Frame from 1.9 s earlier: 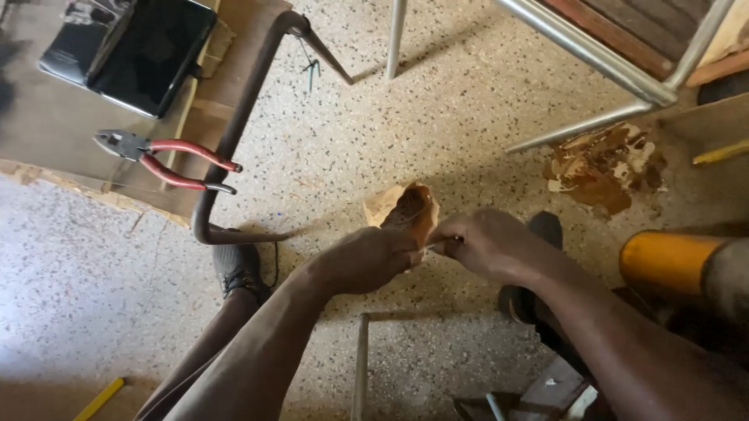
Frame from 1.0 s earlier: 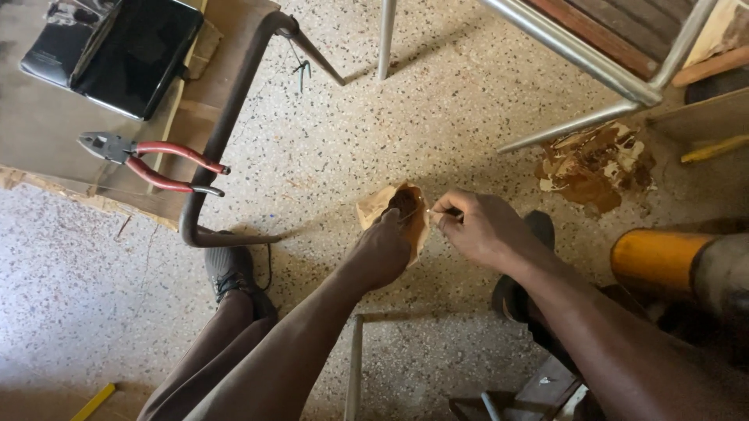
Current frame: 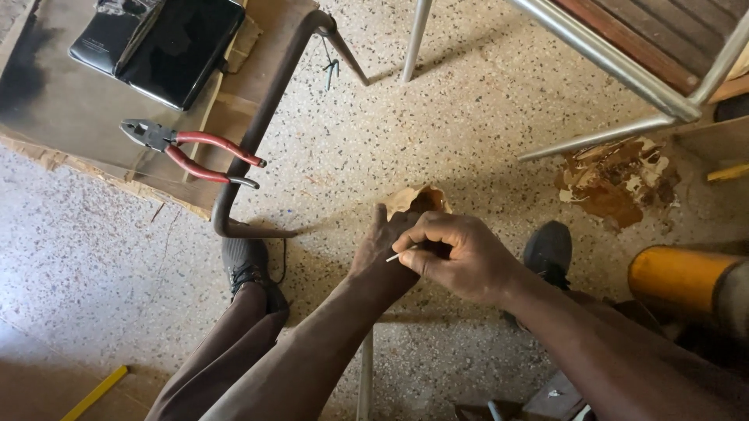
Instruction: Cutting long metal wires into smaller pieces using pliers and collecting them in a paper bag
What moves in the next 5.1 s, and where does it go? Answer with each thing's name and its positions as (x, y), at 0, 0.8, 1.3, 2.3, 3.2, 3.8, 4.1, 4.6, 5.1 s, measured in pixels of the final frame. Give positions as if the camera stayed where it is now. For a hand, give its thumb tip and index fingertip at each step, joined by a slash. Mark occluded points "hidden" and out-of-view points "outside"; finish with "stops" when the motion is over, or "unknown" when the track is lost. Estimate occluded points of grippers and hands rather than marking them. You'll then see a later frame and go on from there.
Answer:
short metal wire piece: (398, 255) (403, 267) (395, 254) (398, 247) (407, 249) (408, 258) (414, 245) (417, 249) (419, 242)
left hand: (418, 255)/(422, 231) (403, 247)/(407, 229) (404, 252)/(409, 234) (408, 250)/(412, 234) (414, 243)/(416, 231) stops
right hand: (402, 256)/(397, 251) (409, 269)/(407, 268) (404, 257)/(401, 253) (404, 244)/(402, 240) (412, 244)/(408, 241) (413, 258)/(413, 257) (420, 246)/(420, 244) (422, 251)/(418, 249) (427, 246)/(423, 243)

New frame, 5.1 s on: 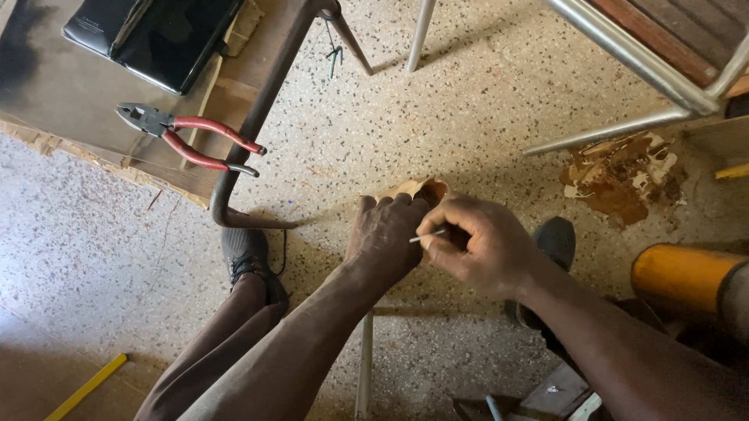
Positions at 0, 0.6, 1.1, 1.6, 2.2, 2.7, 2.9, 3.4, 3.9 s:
short metal wire piece: (424, 236) (414, 240) (424, 245) (422, 243) (421, 238) (407, 253) (407, 252) (424, 235) (434, 220)
left hand: (415, 237)/(422, 222) (424, 241)/(424, 228) (418, 245)/(422, 225) (417, 246)/(424, 220) (420, 242)/(424, 225) (427, 246)/(427, 231) (428, 247)/(427, 231) (420, 238)/(425, 229) (423, 245)/(423, 248)
right hand: (432, 240)/(428, 237) (420, 242)/(416, 237) (427, 246)/(427, 245) (424, 242)/(423, 243) (422, 236)/(419, 236) (412, 249)/(406, 248) (409, 248)/(403, 247) (427, 234)/(425, 233) (440, 216)/(435, 217)

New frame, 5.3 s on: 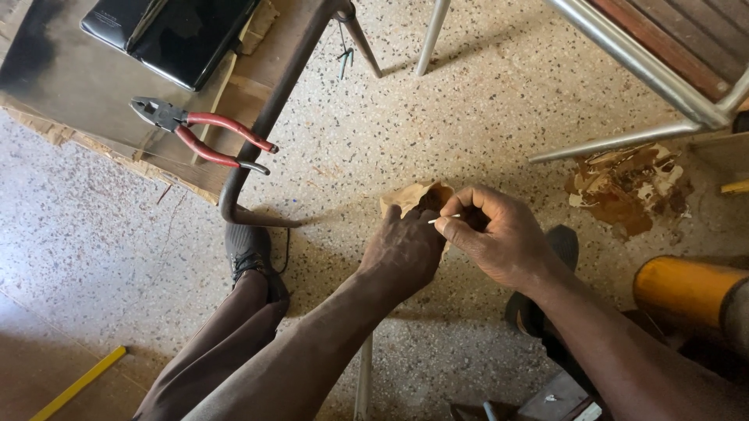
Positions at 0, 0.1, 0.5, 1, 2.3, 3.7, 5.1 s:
short metal wire piece: (440, 219) (437, 219) (434, 238) (421, 247) (423, 251) (412, 266) (443, 216)
left hand: (429, 247)/(432, 247) (431, 248)/(433, 249) (432, 243)/(429, 246) (432, 250)/(441, 225) (434, 255)/(439, 223) (435, 252)/(435, 227) (428, 234)/(434, 220)
right hand: (445, 217)/(446, 214) (444, 217)/(446, 215) (445, 219)/(453, 248) (431, 239)/(441, 255) (432, 241)/(438, 253) (416, 256)/(420, 260) (452, 213)/(461, 218)

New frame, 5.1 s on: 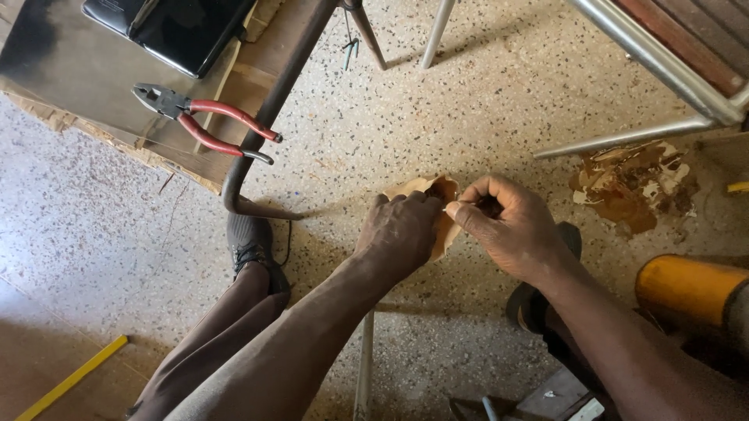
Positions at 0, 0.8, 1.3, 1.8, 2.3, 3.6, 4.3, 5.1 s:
short metal wire piece: (448, 209) (465, 191) (465, 194) (470, 197) hidden (477, 210) hidden hidden
left hand: (432, 227)/(438, 214) (420, 223)/(433, 213) (421, 226)/(430, 218) (424, 225)/(431, 216) (423, 228)/(434, 216) (442, 204)/(450, 202) (466, 215)/(455, 209) (427, 202)/(431, 203)
right hand: (457, 206)/(466, 212) (473, 199)/(453, 184) (473, 200)/(452, 187) (471, 201)/(460, 189) (469, 197)/(452, 184) (490, 211)/(470, 174) (478, 234)/(450, 187) (460, 210)/(452, 192)

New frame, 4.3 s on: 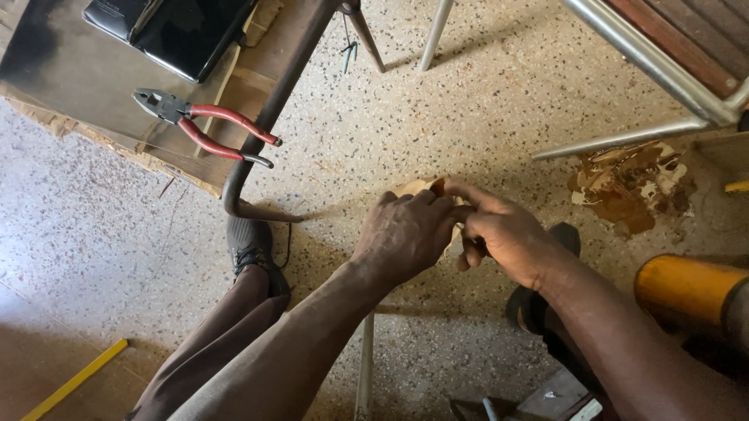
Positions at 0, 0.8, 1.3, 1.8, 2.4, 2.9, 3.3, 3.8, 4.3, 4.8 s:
left hand: (464, 217)/(453, 211) (426, 205)/(429, 205) (421, 191)/(430, 194) (420, 193)/(425, 192) (452, 208)/(444, 191) (441, 199)/(451, 193) (441, 202)/(442, 201) (453, 209)/(447, 208) (450, 220)/(461, 198) (448, 216)/(464, 207)
right hand: (476, 236)/(448, 189) (458, 212)/(450, 194) (469, 198)/(457, 192) (467, 207)/(451, 174) (471, 231)/(439, 176) (471, 234)/(447, 175) (460, 211)/(439, 178) (490, 162)/(434, 189) (499, 158)/(439, 181) (495, 161)/(426, 184)

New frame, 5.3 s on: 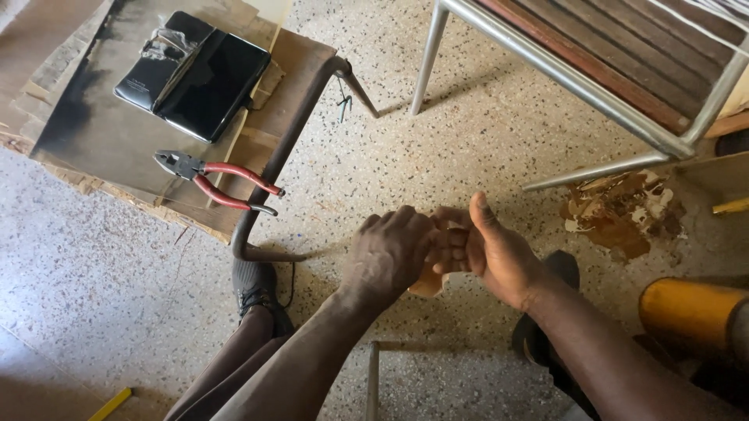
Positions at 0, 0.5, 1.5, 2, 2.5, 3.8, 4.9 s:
long metal wire: hidden hidden hidden (618, 2) (583, 21) (548, 11) (511, 239)
left hand: (431, 237)/(426, 238) (288, 183)/(295, 157) (421, 200)/(436, 194) (410, 199)/(419, 193) (407, 205)/(416, 201) (408, 207)/(414, 212) (428, 254)/(446, 252)
right hand: (483, 195)/(425, 215) (485, 185)/(461, 197) (717, 64)/(701, 60) (694, 65)/(693, 53) (702, 133)/(673, 110) (676, 128)/(632, 135) (404, 302)/(394, 307)

